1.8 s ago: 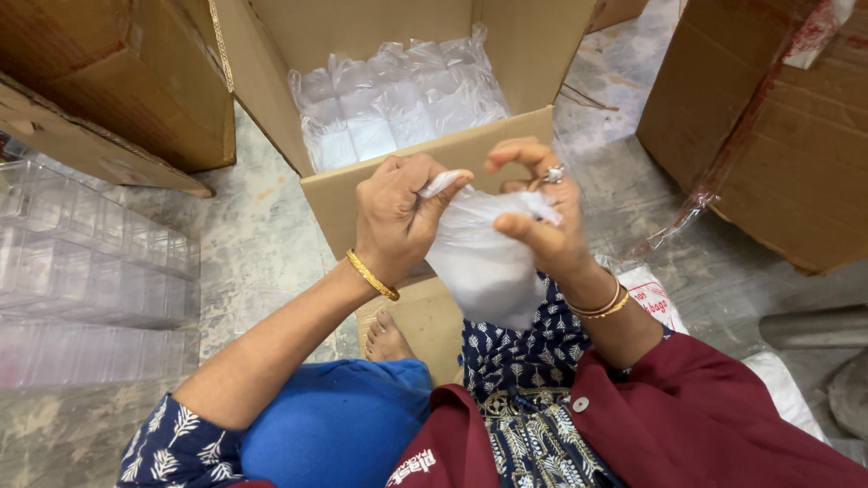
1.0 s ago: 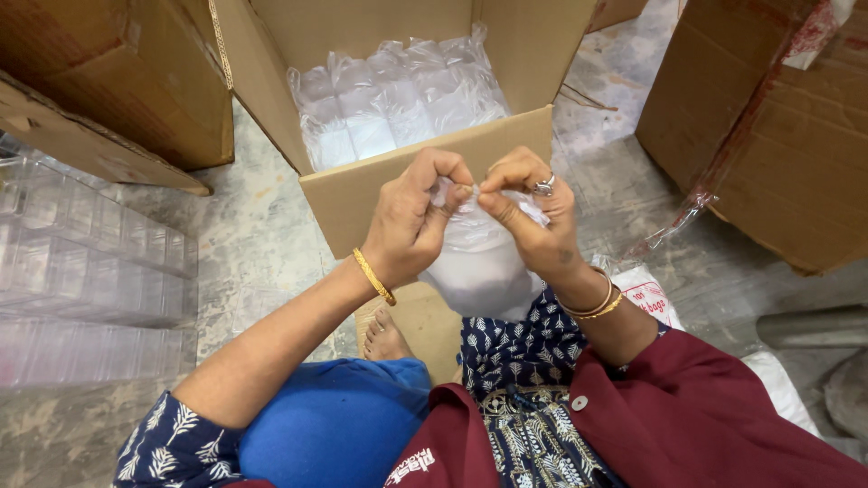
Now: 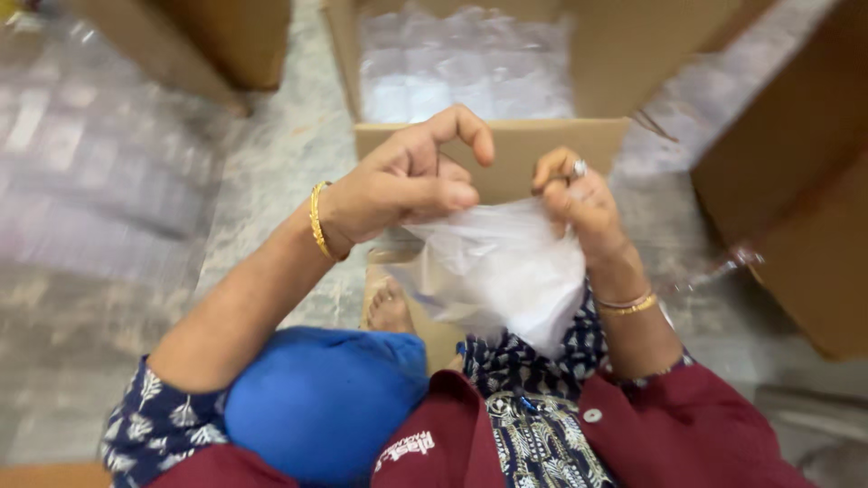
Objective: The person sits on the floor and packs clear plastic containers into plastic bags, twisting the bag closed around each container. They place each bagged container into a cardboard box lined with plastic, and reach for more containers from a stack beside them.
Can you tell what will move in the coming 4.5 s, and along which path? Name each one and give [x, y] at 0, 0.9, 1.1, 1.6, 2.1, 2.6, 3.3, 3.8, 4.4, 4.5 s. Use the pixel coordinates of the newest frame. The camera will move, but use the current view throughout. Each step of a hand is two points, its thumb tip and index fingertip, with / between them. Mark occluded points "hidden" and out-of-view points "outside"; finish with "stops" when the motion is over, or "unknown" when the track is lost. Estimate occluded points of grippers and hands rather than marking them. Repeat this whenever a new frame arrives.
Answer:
bunch of thin plastic bags: [509, 271] [379, 296] [379, 293] [423, 315] [466, 332] [455, 296] [442, 243] [408, 237] [402, 236] [402, 228]
clear plastic container: hidden [280, 250] [280, 250] [378, 295] [420, 315] [456, 148] [412, 102] stops
translucent plastic bag: hidden [326, 277] [326, 277] [381, 296] [422, 314] [442, 147] [412, 102] stops
left hand: [459, 205]/[472, 165] [280, 283]/[268, 287] [277, 274]/[271, 277] [345, 289]/[350, 286] [397, 294]/[410, 287] [405, 145]/[418, 143] [411, 215]/[407, 217] [381, 222]/[367, 210] [378, 237]/[363, 219] [387, 236]/[366, 214]
right hand: [552, 187]/[550, 192] [309, 233]/[310, 233] [304, 224]/[304, 229] [386, 250]/[397, 265] [410, 266]/[415, 274] [450, 239]/[452, 212] [438, 212]/[432, 206] [394, 196]/[402, 196] [389, 185]/[391, 180] [387, 182]/[392, 178]

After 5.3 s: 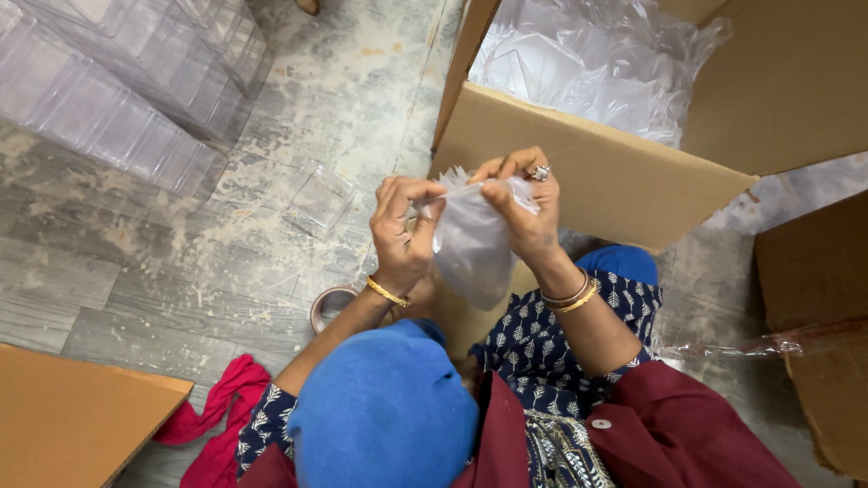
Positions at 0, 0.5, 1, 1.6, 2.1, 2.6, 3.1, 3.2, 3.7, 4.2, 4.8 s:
bunch of thin plastic bags: [475, 237] [474, 241] [461, 245] [452, 289] [460, 243] [458, 242] [469, 304] [469, 299] [522, 285] [479, 284] [493, 272]
clear plastic container: [320, 199] [320, 199] [320, 199] [320, 199] [320, 199] [320, 199] [404, 257] [404, 253] [458, 314] [544, 79] [518, 64]
translucent plastic bag: hidden hidden hidden hidden [383, 251] [345, 231] [404, 257] [408, 250] [459, 318] [542, 76] [518, 64]
left hand: [443, 201]/[435, 190] [444, 205]/[427, 187] [454, 216]/[439, 192] [392, 234]/[397, 234] [323, 240]/[317, 235] [300, 235]/[296, 231] [365, 257]/[371, 250] [358, 248]/[362, 245] [447, 271]/[450, 280] [494, 61]/[502, 54] [260, 154]/[223, 149]
right hand: [485, 188]/[500, 175] [484, 189]/[503, 182] [478, 192]/[489, 183] [464, 207]/[474, 226] [392, 221]/[387, 201] [353, 199]/[352, 192] [416, 252]/[419, 248] [415, 248]/[418, 239] [462, 239]/[461, 241] [488, 244]/[484, 231] [495, 218]/[490, 224]

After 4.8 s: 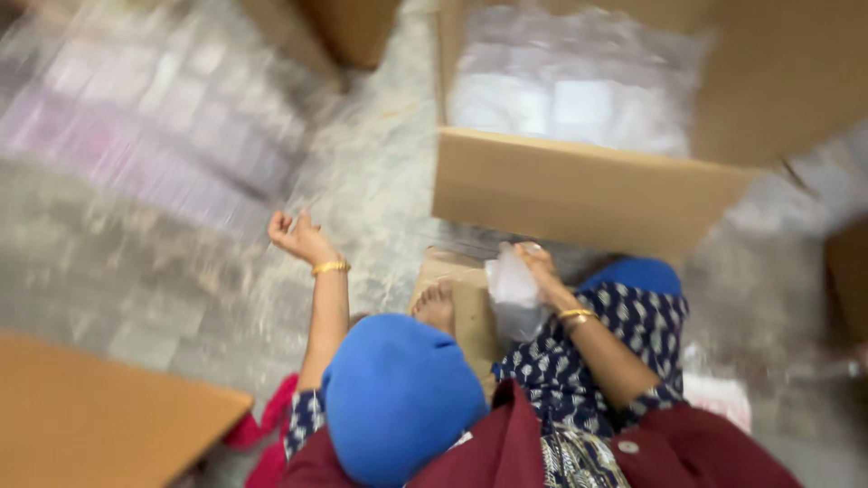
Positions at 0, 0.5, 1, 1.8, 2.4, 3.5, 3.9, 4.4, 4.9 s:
bunch of thin plastic bags: [515, 293] [517, 285] [520, 283] [517, 284] [487, 284] [450, 286] [439, 292] [449, 290] [449, 302]
stack of clear plastic containers: [231, 203] [210, 203] [217, 204] [227, 189] [337, 192] stops
clear plastic container: hidden hidden hidden hidden [325, 161] [346, 166] stops
left hand: [301, 205]/[274, 204] [247, 221]/[200, 235] [263, 215]/[178, 206] [285, 227]/[214, 218] [382, 259]/[334, 224] [449, 246]/[437, 243] [428, 241]/[419, 248] [447, 252]/[435, 247] [441, 269]/[442, 261]
right hand: [512, 241]/[508, 247] [509, 253]/[498, 254] [513, 253]/[507, 262] [512, 252]/[500, 259] [504, 244]/[512, 235] [468, 245]/[479, 240] [460, 251]/[467, 247] [463, 246]/[478, 234] [477, 226]/[478, 230]

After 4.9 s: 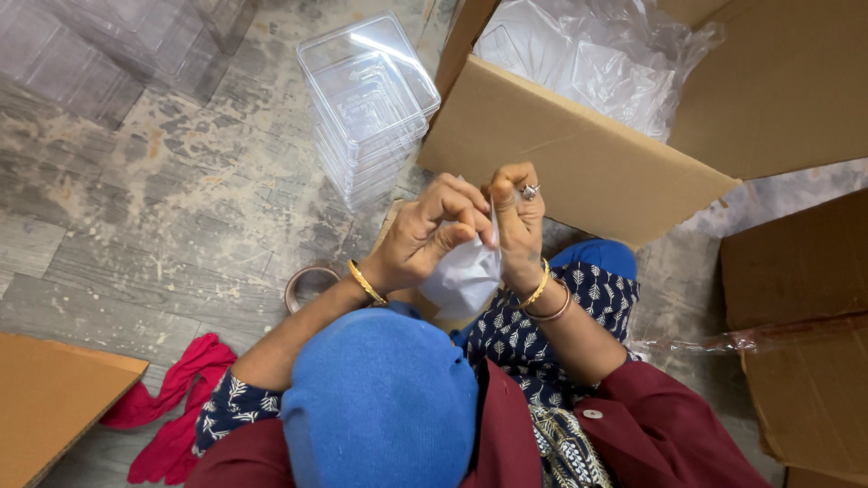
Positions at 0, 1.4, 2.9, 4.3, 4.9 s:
bunch of thin plastic bags: [465, 271] [454, 238] [513, 311] [509, 234] [493, 235]
clear plastic container: [369, 79] [369, 79] [507, 227] outside outside
translucent plastic bag: hidden hidden [504, 241] outside outside
left hand: [475, 236]/[472, 226] [383, 205]/[371, 196] [430, 189]/[467, 161] [552, 188]/[547, 178] [527, 178]/[504, 174]
right hand: [504, 188]/[497, 191] [503, 179]/[521, 161] [557, 159]/[522, 158] [548, 187]/[552, 184] [531, 173]/[553, 167]

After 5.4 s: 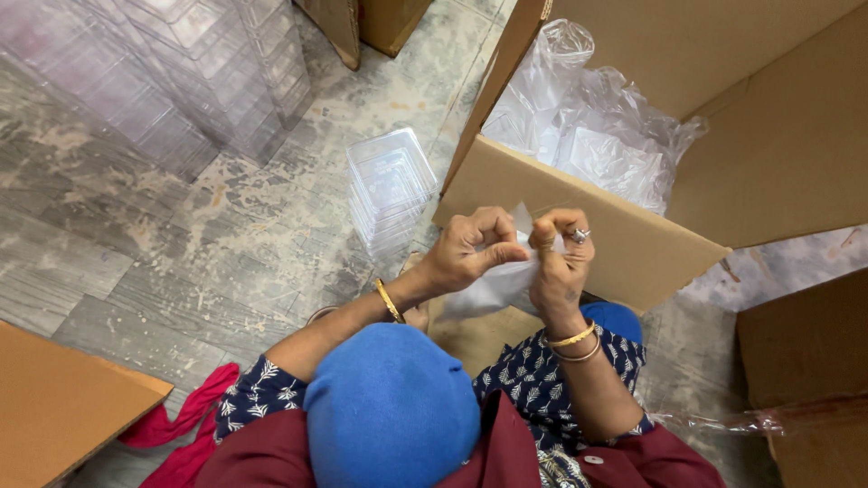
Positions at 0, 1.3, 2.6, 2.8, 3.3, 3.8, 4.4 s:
bunch of thin plastic bags: [495, 278] [439, 295] [533, 304] [525, 322] [510, 297] [487, 301] [483, 289]
clear plastic container: [391, 171] [394, 162] [534, 221] [575, 159] [551, 141] stops
translucent plastic bag: hidden [411, 243] [532, 208] [567, 156] [551, 141] stops
left hand: [520, 250]/[509, 248] [366, 191]/[358, 189] [512, 181]/[521, 189] [526, 127]/[542, 126] [529, 235]/[531, 192] [492, 280]/[498, 270] [481, 262]/[489, 244]
right hand: [541, 224]/[544, 226] [446, 179]/[437, 185] [568, 258]/[569, 248] [562, 285]/[564, 270] [553, 251]/[559, 247] [516, 242]/[529, 236] outside/[749, 424]

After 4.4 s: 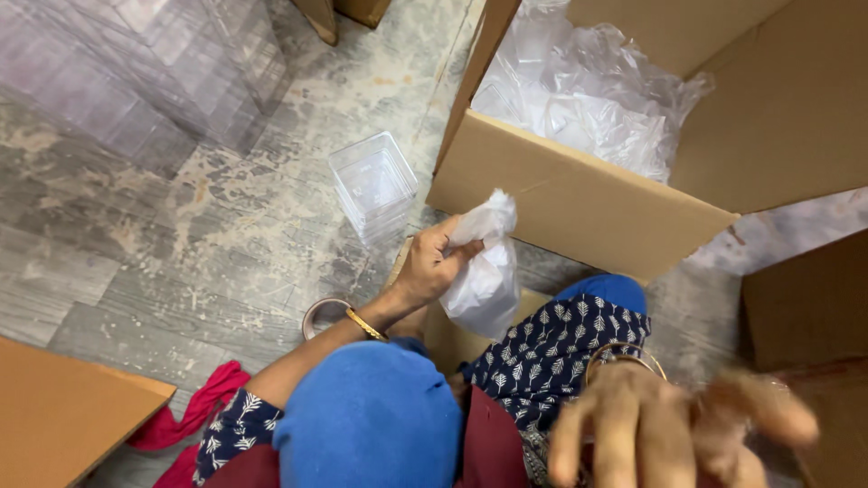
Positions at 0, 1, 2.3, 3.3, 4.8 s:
bunch of thin plastic bags: [481, 271] [466, 262] [459, 276] [412, 279] [427, 320]
clear plastic container: [373, 174] [373, 174] [373, 174] [373, 174] [401, 292]
translucent plastic bag: hidden hidden hidden [385, 234] [396, 294]
left hand: [478, 244]/[485, 224] [456, 231]/[445, 222] [467, 248]/[455, 229] [333, 201]/[320, 196] [354, 241]/[376, 242]
right hand: [743, 479]/[771, 411] [484, 216]/[503, 198] [482, 212]/[478, 221] [411, 193]/[409, 187] [427, 220]/[417, 220]

